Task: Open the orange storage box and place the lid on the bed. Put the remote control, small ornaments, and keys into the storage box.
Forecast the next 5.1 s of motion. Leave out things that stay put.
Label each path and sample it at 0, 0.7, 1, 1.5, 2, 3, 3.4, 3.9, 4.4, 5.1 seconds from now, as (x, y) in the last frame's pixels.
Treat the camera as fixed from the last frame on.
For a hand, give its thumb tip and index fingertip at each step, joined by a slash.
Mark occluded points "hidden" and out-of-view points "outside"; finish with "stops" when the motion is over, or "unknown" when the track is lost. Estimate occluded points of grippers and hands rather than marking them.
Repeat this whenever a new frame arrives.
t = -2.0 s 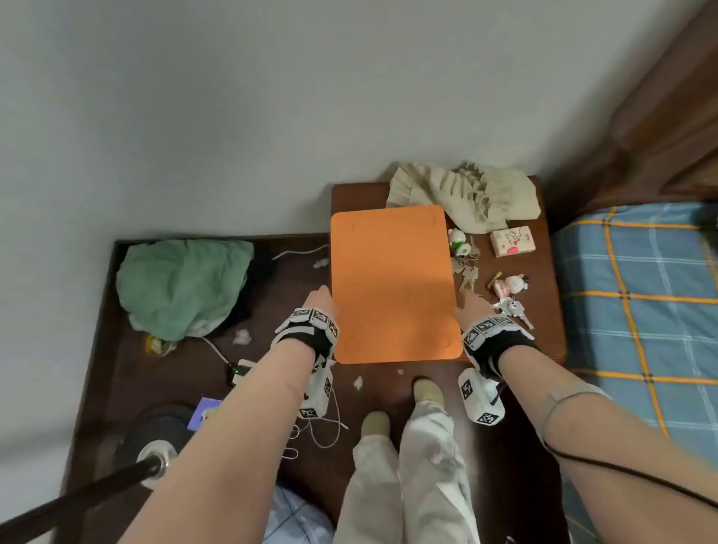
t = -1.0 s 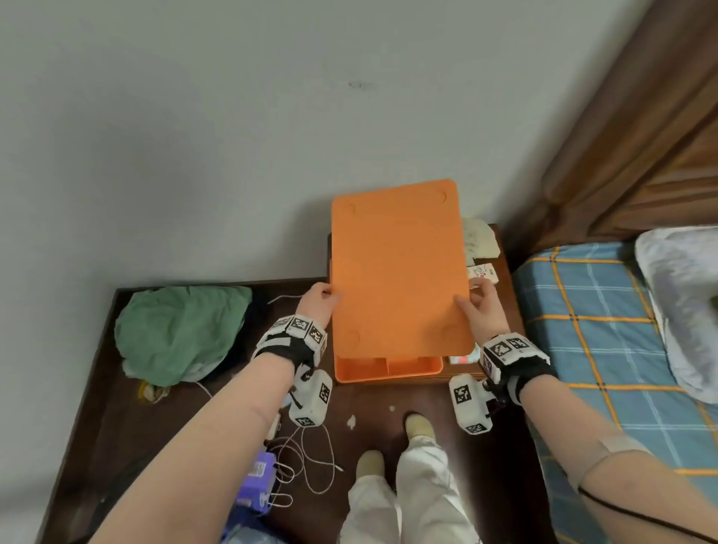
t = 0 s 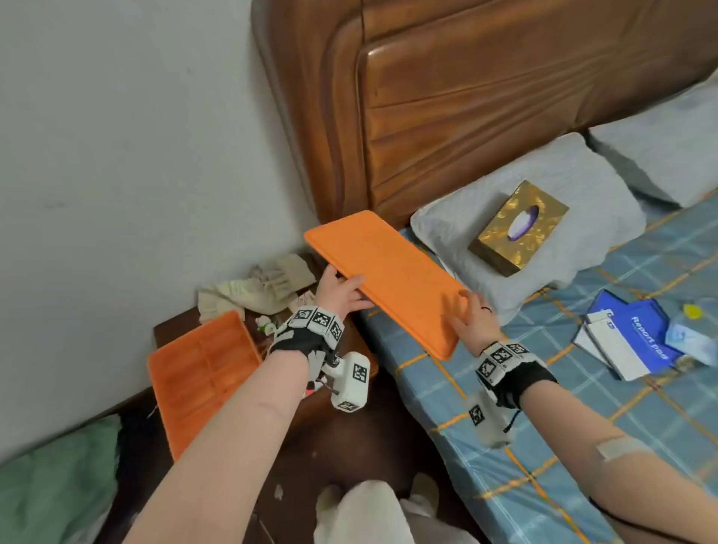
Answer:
orange box lid: (393, 278) (418, 295) (420, 298) (421, 290) stops
cream tissue pack: (303, 302) (303, 302) (303, 302) (308, 299) (312, 305) (245, 366) (241, 358) (207, 367) (210, 386) (210, 444)
light blue tissue pack: (315, 381) (315, 381) (315, 381) (315, 381) (315, 381) (303, 384) (270, 355) (221, 355) (223, 392) (212, 453)
left hand: (366, 276)/(353, 260) (387, 284)/(382, 284) (377, 299)/(376, 299) (308, 302)/(309, 295) (310, 313)/(298, 297) (257, 368)/(237, 364) (234, 361)/(228, 352) (222, 366)/(209, 360) (215, 397)/(194, 384) (202, 463)/(194, 443)
right hand: (444, 310)/(457, 293) (453, 324)/(458, 333) (456, 321)/(461, 324) (364, 301)/(357, 298) (322, 300)/(320, 289) (309, 387)/(296, 364) (270, 366)/(261, 347) (209, 372)/(208, 346) (218, 384)/(210, 365) (214, 446)/(203, 428)

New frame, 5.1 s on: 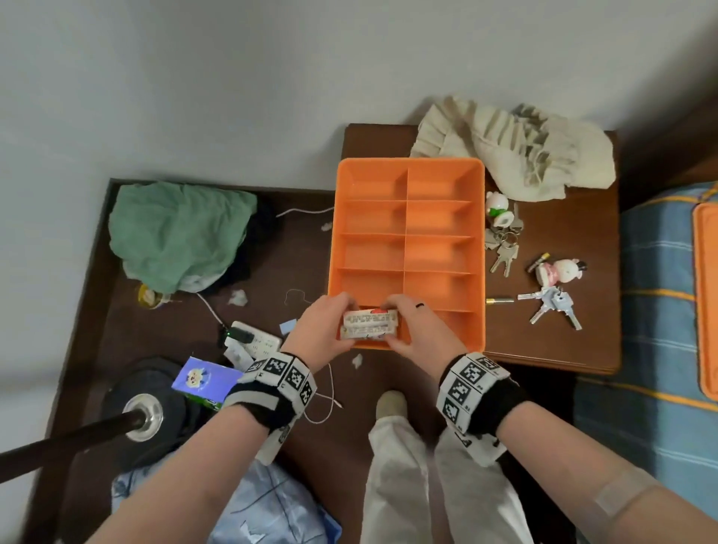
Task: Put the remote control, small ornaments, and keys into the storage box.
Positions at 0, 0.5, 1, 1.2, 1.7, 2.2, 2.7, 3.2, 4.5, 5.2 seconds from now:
pink and white figurine with black hat: (560, 271) (560, 271) (560, 271) (560, 271) (562, 269) (577, 226) (408, 211) (371, 247) (366, 290) (367, 290)
green and white figurine: (498, 210) (498, 210) (498, 210) (498, 210) (498, 210) (498, 210) (492, 210) (524, 189) (388, 286) (387, 291)
left hand: (357, 337)/(357, 308) (337, 361)/(342, 334) (382, 319)/(378, 300) (466, 275)/(468, 269) (558, 280)/(560, 252) (582, 241)/(567, 211) (426, 224)/(414, 196) (378, 262)/(374, 232) (352, 293)/(367, 277) (352, 296)/(371, 277)
right hand: (386, 334)/(380, 301) (374, 333)/(369, 318) (404, 328)/(400, 316) (493, 290)/(484, 284) (570, 286)/(562, 251) (586, 237)/(582, 198) (490, 209)/(489, 183) (505, 200)/(531, 169) (382, 293)/(388, 272) (394, 291)/(406, 287)

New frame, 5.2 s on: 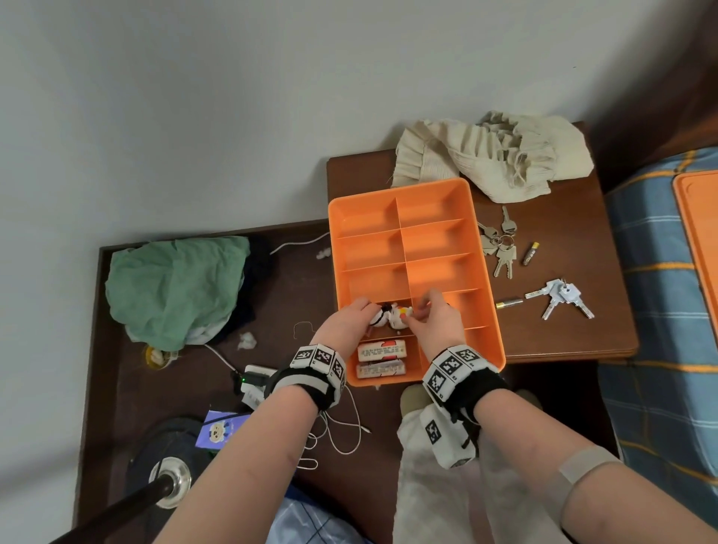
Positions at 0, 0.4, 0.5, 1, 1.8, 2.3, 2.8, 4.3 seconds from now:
green and white figurine: (398, 316) (399, 303) stops
bunch of silver keys: (561, 296) (561, 296) (561, 296) (561, 296) (566, 295) (563, 283) (494, 270) (454, 305)
bunch of brass keys: (500, 242) (500, 242) (500, 242) (500, 242) (500, 242) (500, 242) (489, 245) (524, 261)
left hand: (365, 327)/(380, 304) (367, 312)/(380, 294) (370, 310)/(382, 293) (449, 275)/(456, 262) (557, 281)/(550, 271) (554, 243)/(579, 261) (485, 244)/(508, 258) (448, 301)/(456, 296)
right hand: (406, 315)/(416, 308) (405, 298)/(412, 292) (405, 300)/(413, 293) (478, 274)/(473, 265) (562, 296)/(554, 279) (576, 248)/(562, 230) (497, 250)/(486, 223) (543, 265)/(533, 251)

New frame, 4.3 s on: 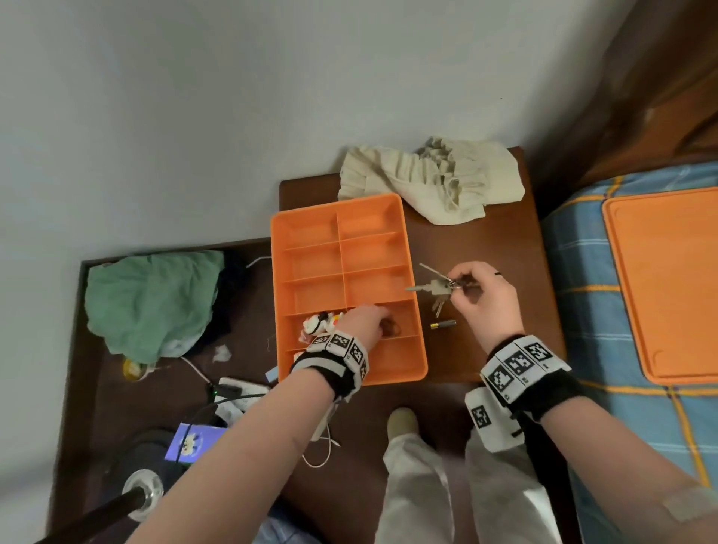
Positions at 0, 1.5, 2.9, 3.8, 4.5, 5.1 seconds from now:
bunch of brass keys: (440, 287) (380, 317) stops
small battery with yellow end: (443, 324) hidden (462, 319) (390, 362) (387, 366) (385, 369)
small battery with yellow end: (466, 274) (466, 274) (470, 289) (404, 355) stops
left hand: (378, 323)/(390, 318) (369, 318)/(381, 307) (454, 321)/(449, 313) (382, 365)/(384, 351) (407, 329)/(409, 327) (636, 271)/(629, 256)
right hand: (457, 291)/(447, 278) (397, 324)/(394, 312) (482, 284)/(465, 276) (422, 374)/(410, 359) (433, 330)/(428, 324) outside

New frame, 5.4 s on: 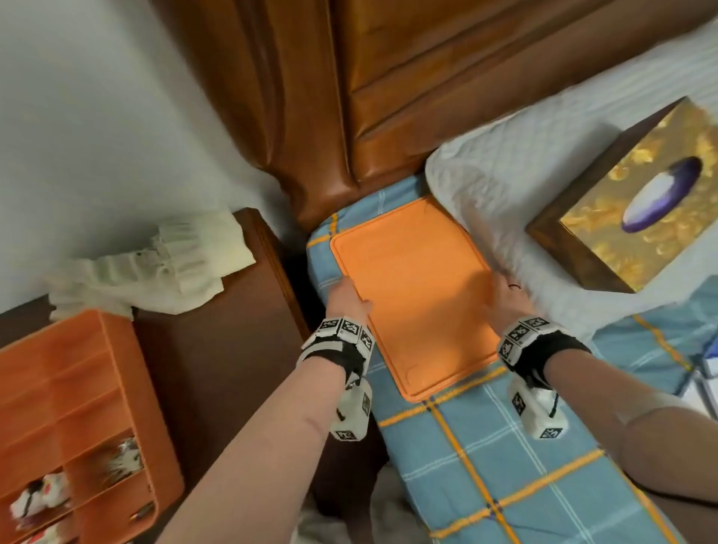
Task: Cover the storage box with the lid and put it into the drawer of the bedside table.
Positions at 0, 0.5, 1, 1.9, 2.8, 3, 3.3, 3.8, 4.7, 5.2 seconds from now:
orange box lid: (422, 296) (403, 305) (133, 271) outside (121, 402) (130, 397) (131, 401) (152, 379) (176, 337) (176, 337)
orange compartment storage box: (73, 437) (73, 437) (73, 437) (73, 437) (78, 449) (79, 451) (81, 455) (110, 438) (140, 480) (140, 480)
left hand: (369, 301)/(356, 288) (345, 302)/(337, 297) outside outside outside outside outside (130, 533)/(106, 543) (178, 515)/(182, 505) (218, 467)/(224, 464)
right hand: (486, 305)/(495, 274) (481, 302)/(490, 279) (236, 228)/(239, 250) outside/(46, 399) (135, 486)/(164, 435) (138, 485)/(175, 447) (156, 446)/(172, 409) (180, 474)/(182, 480) (267, 469)/(250, 488) (249, 450)/(242, 452)

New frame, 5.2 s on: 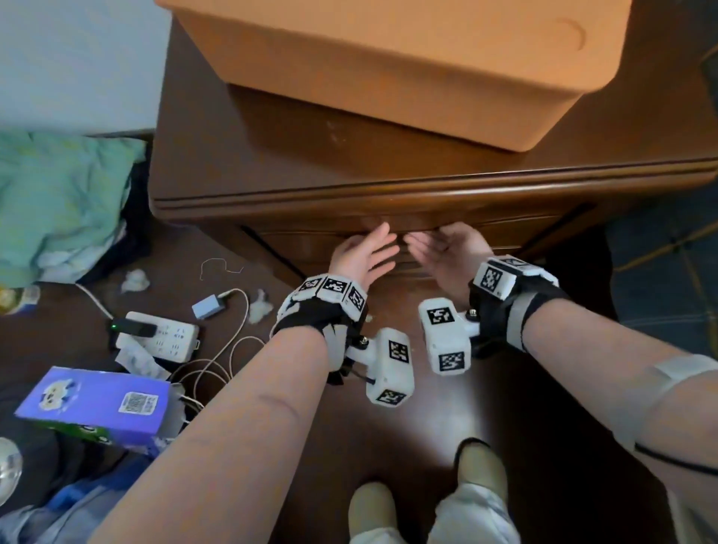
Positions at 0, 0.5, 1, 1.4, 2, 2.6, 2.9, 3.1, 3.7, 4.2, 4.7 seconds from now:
orange box lid: (404, 28) (404, 28) (404, 28) (404, 28) (404, 28) (401, 62) (404, 121) (405, 213) (413, 339) (412, 319) (413, 309)
orange compartment storage box: (381, 90) (381, 90) (381, 90) (381, 90) (381, 90) (387, 109) hidden hidden hidden (435, 462) (435, 434)
wooden drawer: (398, 238) (413, 239) (411, 255) (413, 289) (413, 316) stops
left hand: (388, 230)/(393, 235) (387, 289)/(391, 268) (357, 264)/(378, 258) (343, 344)/(365, 344) (198, 67)/(208, 59) outside/(186, 4) (185, 100)/(174, 108) (161, 261)/(159, 249) (163, 479)/(186, 433) (254, 397)/(229, 400) (258, 365)/(259, 367)
right hand: (430, 233)/(420, 231) (425, 283)/(428, 268) (485, 288)/(467, 256) (523, 355)/(490, 346) (678, 78)/(663, 65) outside/(591, 43) (631, 83)/(682, 81) (673, 250)/outside (695, 477)/outside (598, 347)/(618, 362) (598, 323)/(619, 338)

